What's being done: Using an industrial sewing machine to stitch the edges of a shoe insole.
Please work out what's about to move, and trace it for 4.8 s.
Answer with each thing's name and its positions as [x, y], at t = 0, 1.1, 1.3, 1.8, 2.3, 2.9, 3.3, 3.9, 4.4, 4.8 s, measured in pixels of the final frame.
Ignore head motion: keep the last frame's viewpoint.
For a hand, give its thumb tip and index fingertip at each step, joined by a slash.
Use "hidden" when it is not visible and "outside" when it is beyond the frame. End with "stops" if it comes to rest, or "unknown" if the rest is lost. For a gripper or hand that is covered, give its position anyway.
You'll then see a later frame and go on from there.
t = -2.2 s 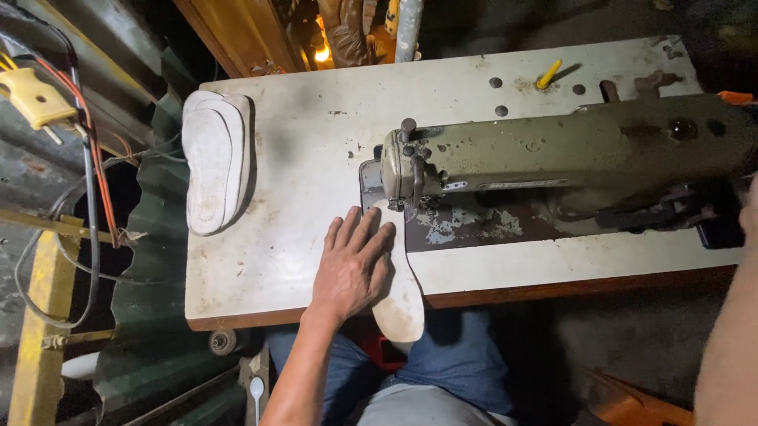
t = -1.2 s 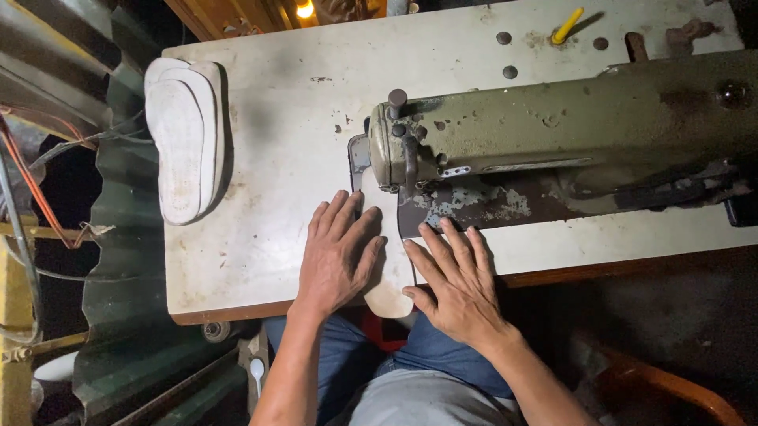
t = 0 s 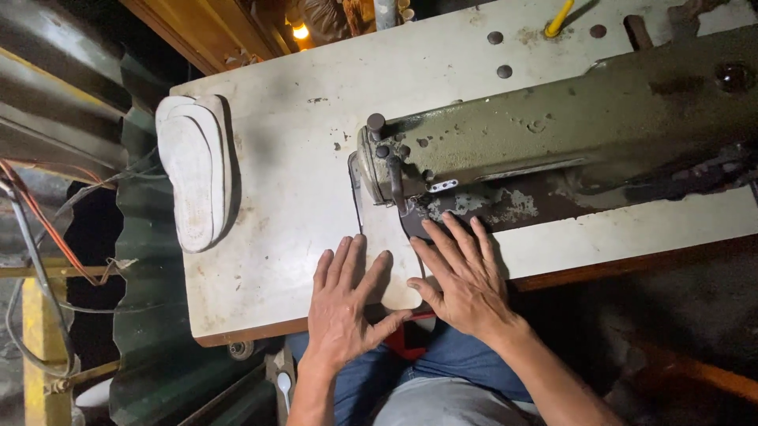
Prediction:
white shoe insole: [383, 230] [388, 215] [389, 214] [388, 207] [385, 194] [381, 177] [377, 167] [364, 162] [344, 187] [342, 217]
left hand: [411, 314]/[388, 253] [413, 291]/[394, 240] [409, 287]/[392, 237] [397, 276]/[385, 229] [392, 264]/[377, 216] [380, 251]/[367, 202] [375, 240]/[363, 200] [379, 231]/[358, 213] [384, 236]/[366, 221] [392, 254]/[379, 220]
right hand: [410, 283]/[411, 240] [413, 273]/[420, 231] [413, 272]/[421, 230] [413, 272]/[420, 230] [411, 274]/[417, 227] [411, 274]/[413, 230] [407, 276]/[411, 231] [401, 264]/[409, 222] [401, 259]/[412, 222] [401, 259]/[411, 215]

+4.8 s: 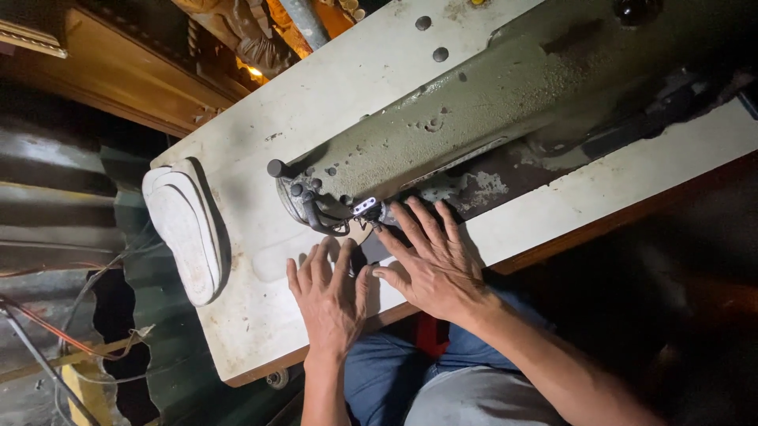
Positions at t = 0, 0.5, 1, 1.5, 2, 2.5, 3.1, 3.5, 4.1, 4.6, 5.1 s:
white shoe insole: [310, 246] [331, 270] [360, 271] [359, 267] [361, 254] [361, 243] [357, 228] [352, 218] [338, 198] [331, 185] [315, 199]
left hand: [368, 269]/[348, 239] [375, 279]/[362, 252] [388, 306]/[370, 275] [382, 331]/[364, 302] [383, 321]/[371, 297] [389, 311]/[375, 287] [379, 288]/[366, 268] [377, 279]/[364, 260] [365, 261]/[356, 242] [358, 245]/[347, 242] [362, 236]/[346, 243]

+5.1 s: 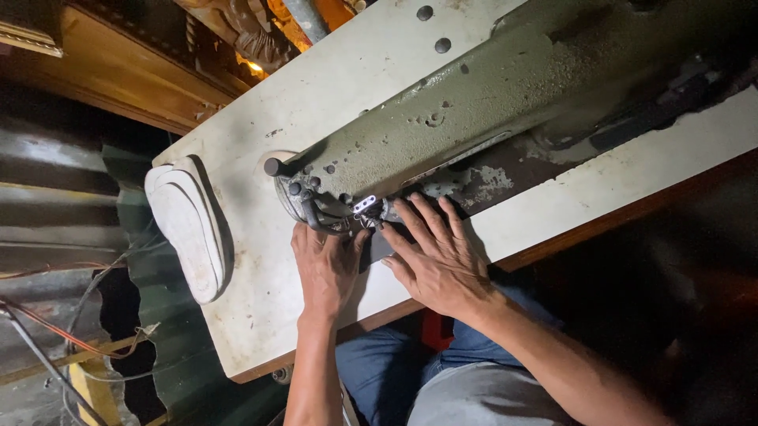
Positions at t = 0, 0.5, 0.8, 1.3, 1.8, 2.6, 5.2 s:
white shoe insole: [317, 196] [306, 224] [307, 228] [323, 253] [329, 263] [335, 258] [342, 281]
left hand: [366, 234]/[349, 241] [356, 240]/[356, 239] [327, 235]/[315, 224] [343, 274]/[319, 247] [349, 299]/[315, 272] [351, 308]/[317, 279] [365, 360]/[343, 318]
right hand: [384, 260]/[380, 226] [386, 260]/[384, 225] [386, 259]/[385, 225] [389, 261]/[386, 223] [389, 261]/[385, 225] [550, 210]/[539, 177] unknown

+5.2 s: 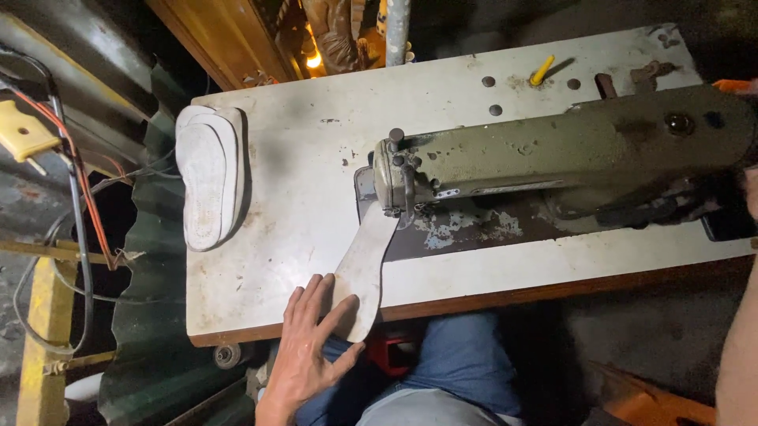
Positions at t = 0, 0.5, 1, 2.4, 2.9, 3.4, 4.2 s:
white shoe insole: [365, 263] [367, 264] [385, 266] [393, 261] [393, 257] [389, 253] [390, 245]
left hand: [363, 343]/[356, 297] [373, 345]/[359, 298] [396, 346]/[383, 305] [418, 334]/[404, 301] [416, 331]/[400, 299] [408, 328]/[398, 294] [406, 320]/[394, 280]

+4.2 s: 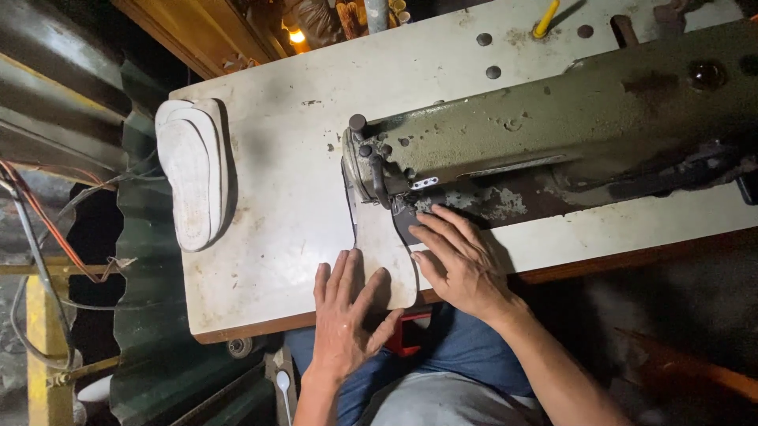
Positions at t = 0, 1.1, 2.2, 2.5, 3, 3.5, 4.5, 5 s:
white shoe insole: [378, 234] [380, 225] [380, 218] [379, 216] [379, 211] [378, 208] [376, 198] [375, 195]
left hand: [399, 311]/[383, 271] [402, 302]/[386, 264] [404, 289]/[388, 253] [403, 287]/[386, 252] [400, 280]/[385, 249] [393, 276]/[384, 245] [380, 270]/[383, 239] [364, 272]/[380, 231]

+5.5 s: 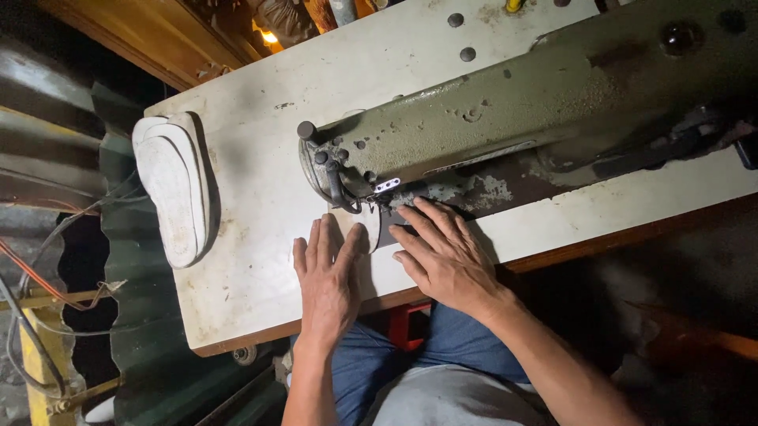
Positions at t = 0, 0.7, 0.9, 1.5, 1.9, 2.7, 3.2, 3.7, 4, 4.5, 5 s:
white shoe insole: [352, 192] [353, 180] [353, 178] [351, 173] [350, 170] [339, 167] [332, 167] [321, 176] [316, 180] [313, 184] [310, 209]
left hand: [355, 257]/[359, 228] [362, 250]/[353, 220] [361, 247]/[351, 218] [360, 241]/[350, 213] [359, 238]/[347, 212] [363, 230]/[345, 214] [341, 223]/[333, 210] [344, 224]/[337, 212] [343, 228]/[337, 214] [342, 229]/[334, 211] [347, 243]/[334, 223]
right hand: [398, 255]/[392, 234] [400, 253]/[395, 233] [399, 253]/[393, 233] [400, 251]/[395, 232] [399, 251]/[394, 232] [393, 250]/[389, 229] [381, 246]/[380, 222] [383, 244]/[387, 219] [383, 242]/[386, 215] stops

